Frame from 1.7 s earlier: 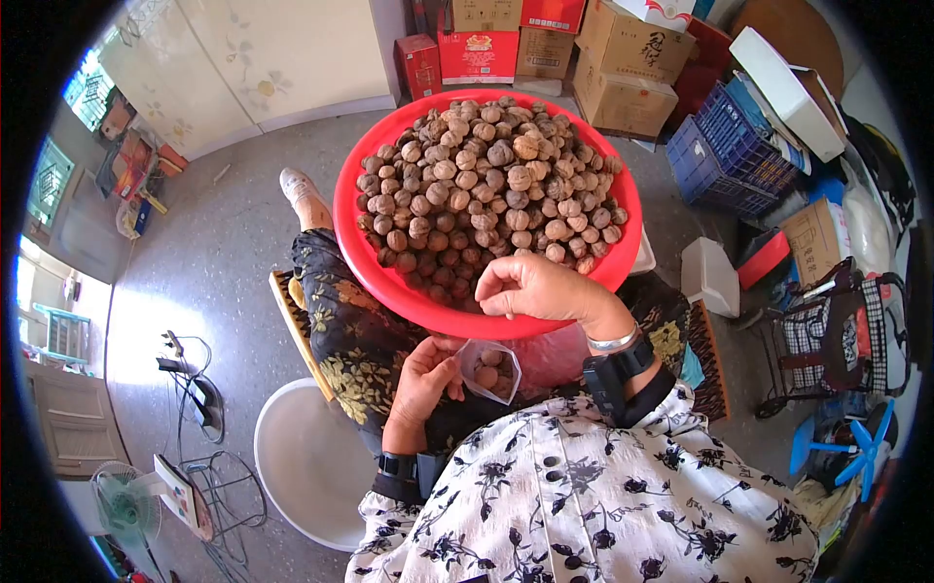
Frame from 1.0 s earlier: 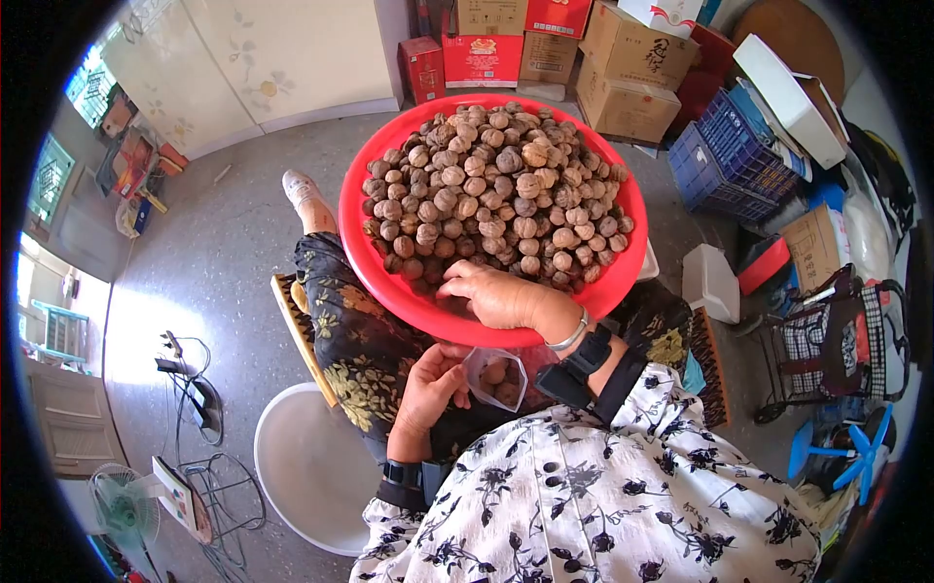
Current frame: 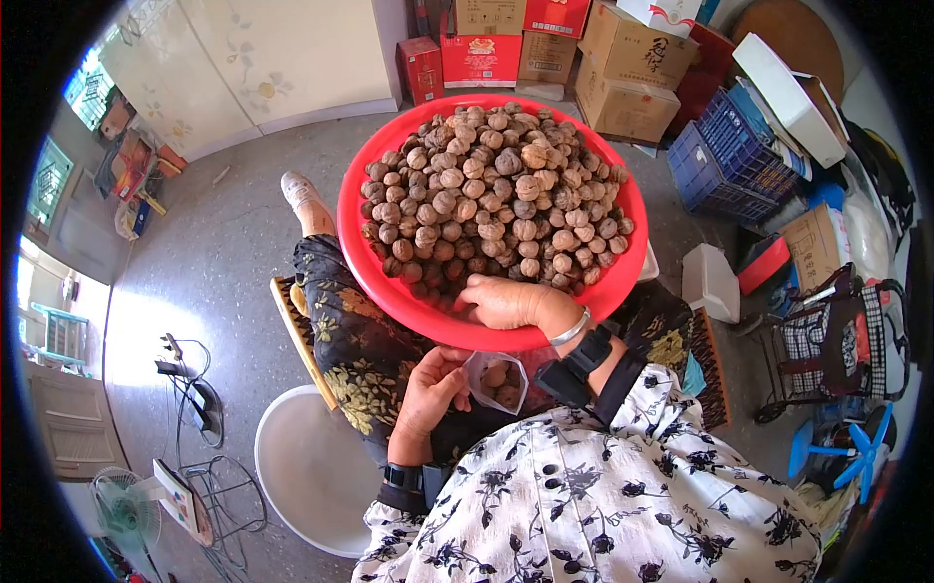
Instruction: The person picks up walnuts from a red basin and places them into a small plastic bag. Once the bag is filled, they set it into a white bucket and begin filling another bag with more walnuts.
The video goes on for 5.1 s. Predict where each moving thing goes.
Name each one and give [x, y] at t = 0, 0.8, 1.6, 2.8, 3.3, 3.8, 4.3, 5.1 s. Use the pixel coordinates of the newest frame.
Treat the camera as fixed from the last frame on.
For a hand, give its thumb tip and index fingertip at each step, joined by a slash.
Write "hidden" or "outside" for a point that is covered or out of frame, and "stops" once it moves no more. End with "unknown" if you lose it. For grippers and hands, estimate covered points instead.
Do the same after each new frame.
right hand: [473, 319]/[456, 308] [478, 314]/[467, 305] [507, 352]/[507, 338] [515, 291]/[511, 285] [519, 295]/[512, 288] [516, 300]/[510, 296] [517, 299]/[510, 295] [504, 337]/[499, 315]

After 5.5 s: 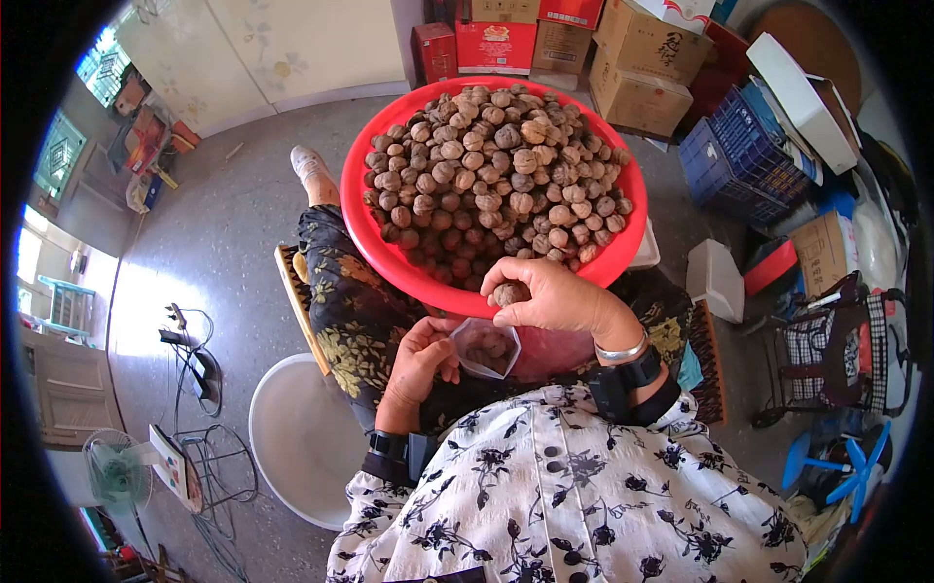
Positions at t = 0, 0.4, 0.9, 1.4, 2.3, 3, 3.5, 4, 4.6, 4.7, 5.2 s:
handful of walnuts: [509, 294] [485, 346] hidden hidden hidden hidden hidden hidden hidden hidden hidden
pair of walnuts: hidden hidden hidden hidden hidden hidden [498, 267] [534, 242] [530, 257] [530, 259] [516, 289]
left hand: [450, 341]/[456, 328] [450, 341]/[456, 329] [451, 343]/[460, 319] [450, 361]/[456, 330] [450, 337]/[457, 314] stops
right hand: [498, 319]/[494, 299] [497, 332]/[488, 313] [516, 383]/[504, 380] [526, 361]/[521, 360] [530, 264]/[528, 255] [514, 265]/[509, 263] [507, 267]/[511, 262] [548, 227]/[518, 231] [535, 273]/[518, 237] [535, 279]/[519, 243] [519, 311]/[501, 288]

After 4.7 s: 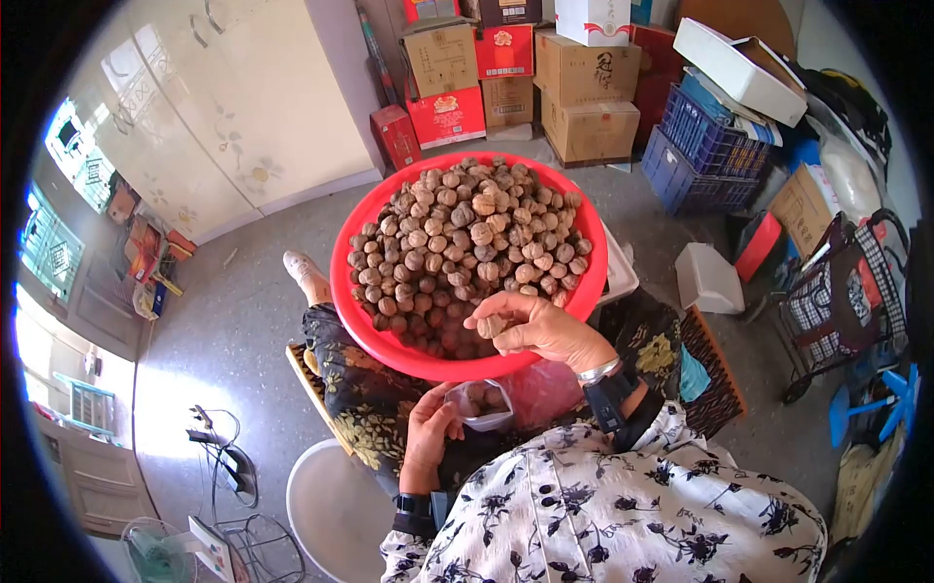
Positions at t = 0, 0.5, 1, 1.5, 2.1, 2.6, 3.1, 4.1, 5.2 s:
pair of walnuts: [492, 325] [486, 353] [491, 346] [495, 340] [489, 338] [489, 367] [477, 409] hidden hidden
left hand: [453, 403]/[455, 384] [452, 402]/[454, 382] [452, 403]/[454, 381] [452, 403]/[454, 381] [452, 402]/[455, 383] [451, 403]/[455, 382] [451, 405]/[456, 387] [445, 405]/[445, 403] [465, 412]/[462, 406]
right hand: [500, 342]/[480, 314] [492, 371]/[474, 355] [481, 356]/[475, 353] [503, 347]/[478, 335] [496, 331]/[476, 336] [494, 380]/[476, 369] [507, 402]/[491, 392] [513, 420]/[497, 398] [506, 409]/[504, 399]

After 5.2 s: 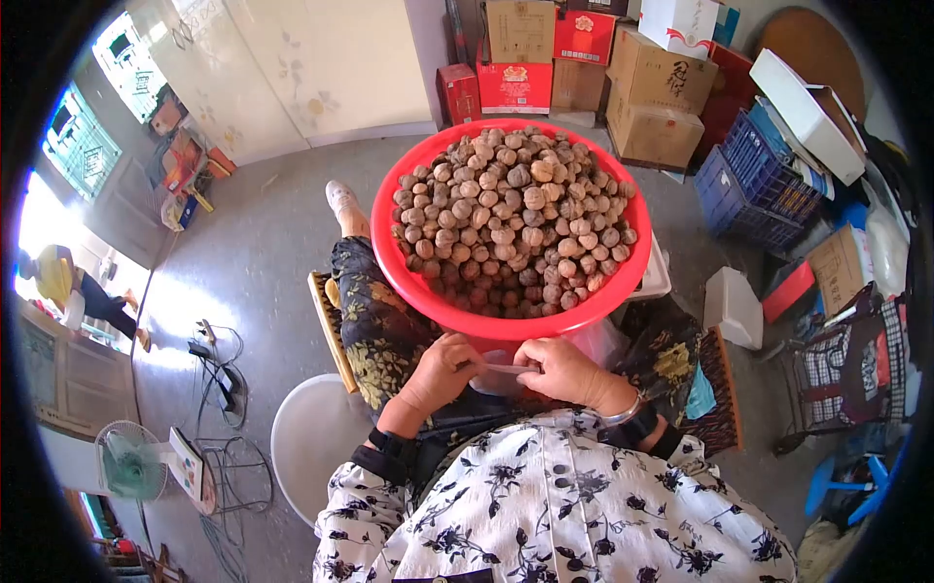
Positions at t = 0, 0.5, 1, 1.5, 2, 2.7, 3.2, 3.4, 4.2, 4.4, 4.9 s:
small clear plastic bag: [498, 375] [505, 375] [356, 384] [320, 469] [348, 499] [364, 509] [367, 513] [367, 513] hidden hidden hidden
left hand: [480, 371]/[479, 364] [497, 376]/[493, 370] [329, 392]/[321, 390] [307, 472]/[306, 477] [348, 508]/[347, 508] [403, 504]/[401, 501] [415, 484]/[410, 485] [398, 489]/[385, 489] [350, 452]/[345, 447] [323, 408]/[321, 402] [382, 351]/[385, 337]
right hand: [523, 377]/[523, 366] [527, 376]/[525, 370] [542, 316]/[547, 318] [530, 298]/[534, 301] [527, 299]/[532, 303] [535, 298]/[539, 299] [535, 298]/[538, 299] [537, 297]/[541, 297] [595, 362]/[599, 357] [604, 334]/[612, 328] [607, 359]/[617, 349]

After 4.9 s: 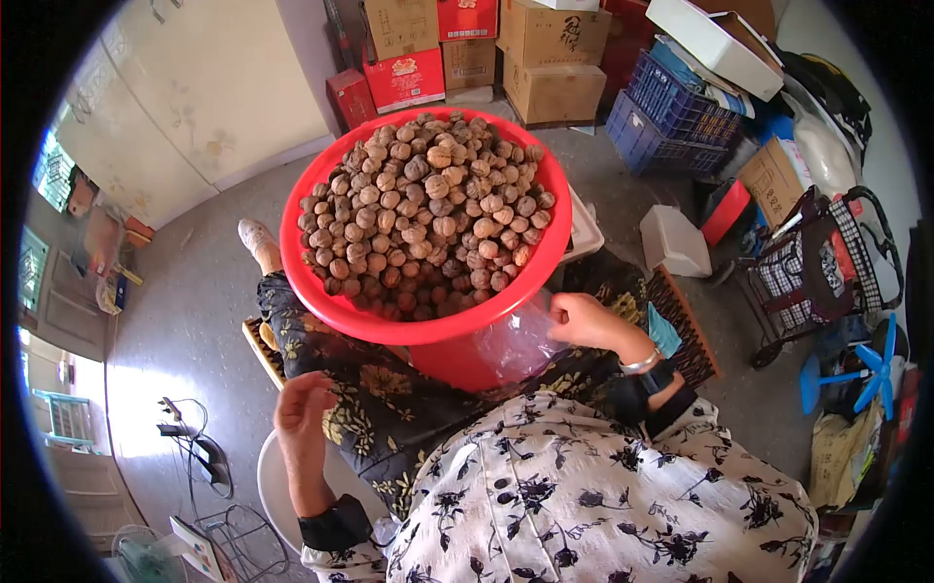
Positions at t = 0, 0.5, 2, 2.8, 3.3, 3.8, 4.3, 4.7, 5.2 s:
small clear plastic bag: [517, 338] [467, 362] [436, 380] [430, 372] [430, 370] [436, 364] [441, 362] [452, 371] [445, 376]
brown walnut: hidden hidden hidden hidden [483, 256] [461, 295] [450, 347] [442, 380] [438, 389]
left hand: [319, 389]/[318, 375] [461, 381]/[430, 319] [430, 366]/[428, 359] [397, 357]/[396, 356] [397, 355]/[394, 356] [404, 347]/[404, 346] [412, 348]/[411, 350] [422, 366]/[421, 365] [414, 365]/[415, 366]
right hand: [552, 334]/[560, 321] [506, 369]/[512, 353] [434, 381]/[428, 371] [495, 260]/[484, 237] [492, 247]/[492, 234] [472, 298]/[457, 287] [466, 353]/[480, 347] [473, 342]/[484, 339] [487, 245]/[483, 222]

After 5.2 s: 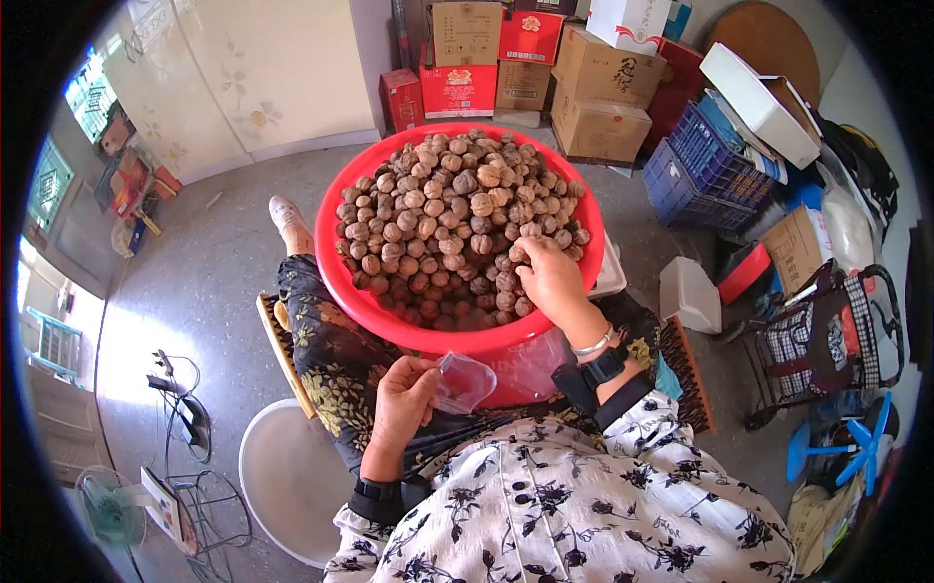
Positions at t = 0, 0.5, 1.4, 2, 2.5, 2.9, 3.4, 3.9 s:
brown walnut: [520, 252] [515, 264] [458, 385] [459, 386] [459, 388] [459, 388] [458, 385] hidden
brown walnut: hidden hidden hidden [538, 245] [530, 233] [541, 233] [503, 301] hidden
right hand: [522, 267]/[522, 245] [518, 265]/[523, 253] [482, 355]/[484, 341] [541, 264]/[547, 261] [526, 239]/[542, 220] [538, 236]/[543, 226] [515, 297]/[507, 292] [478, 352]/[480, 338]

